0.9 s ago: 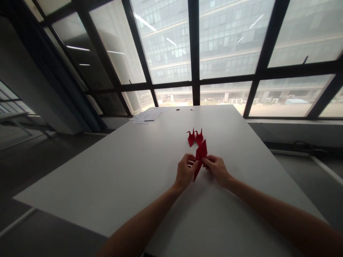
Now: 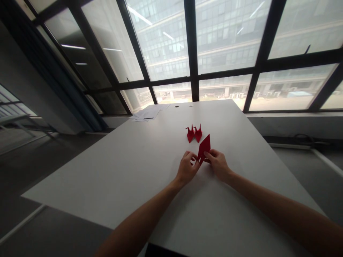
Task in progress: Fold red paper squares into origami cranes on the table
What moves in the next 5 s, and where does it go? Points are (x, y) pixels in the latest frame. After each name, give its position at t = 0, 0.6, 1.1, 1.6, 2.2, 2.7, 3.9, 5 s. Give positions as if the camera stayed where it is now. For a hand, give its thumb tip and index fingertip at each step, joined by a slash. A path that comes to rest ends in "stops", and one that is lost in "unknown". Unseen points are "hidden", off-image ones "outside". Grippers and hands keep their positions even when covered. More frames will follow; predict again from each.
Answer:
red origami crane: (204, 148) (200, 153) (199, 151) (196, 151) (192, 150) (190, 150) (196, 155) (200, 162)
left hand: (198, 161)/(199, 160) (197, 155)/(194, 150) (198, 155)/(195, 150) (199, 157)/(200, 156) (195, 154)/(196, 155) (196, 155)/(196, 158) (201, 165)/(202, 165) (199, 157)/(201, 160)
right hand: (204, 152)/(205, 154) (200, 158)/(196, 157) (200, 158)/(197, 157) (199, 158)/(200, 157) (198, 162)/(199, 163) (203, 156)/(202, 158) (207, 148)/(201, 151) (201, 155)/(200, 158)

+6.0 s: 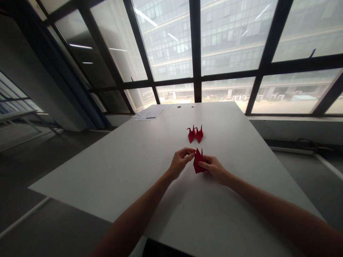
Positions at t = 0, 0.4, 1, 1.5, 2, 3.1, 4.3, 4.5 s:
red origami crane: (199, 162) (199, 162) (199, 161) (199, 161) (196, 158) (196, 154) stops
left hand: (195, 154)/(195, 153) (196, 158)/(193, 155) (197, 156)/(194, 151) (198, 156)/(198, 159) (195, 154)/(195, 156) (199, 158)/(199, 160) stops
right hand: (198, 162)/(196, 161) (198, 162)/(196, 160) (198, 161)/(197, 161) (198, 160)/(197, 160) (199, 158)/(197, 160) (199, 157)/(199, 160) (200, 156)/(200, 160) (200, 155)/(201, 156)

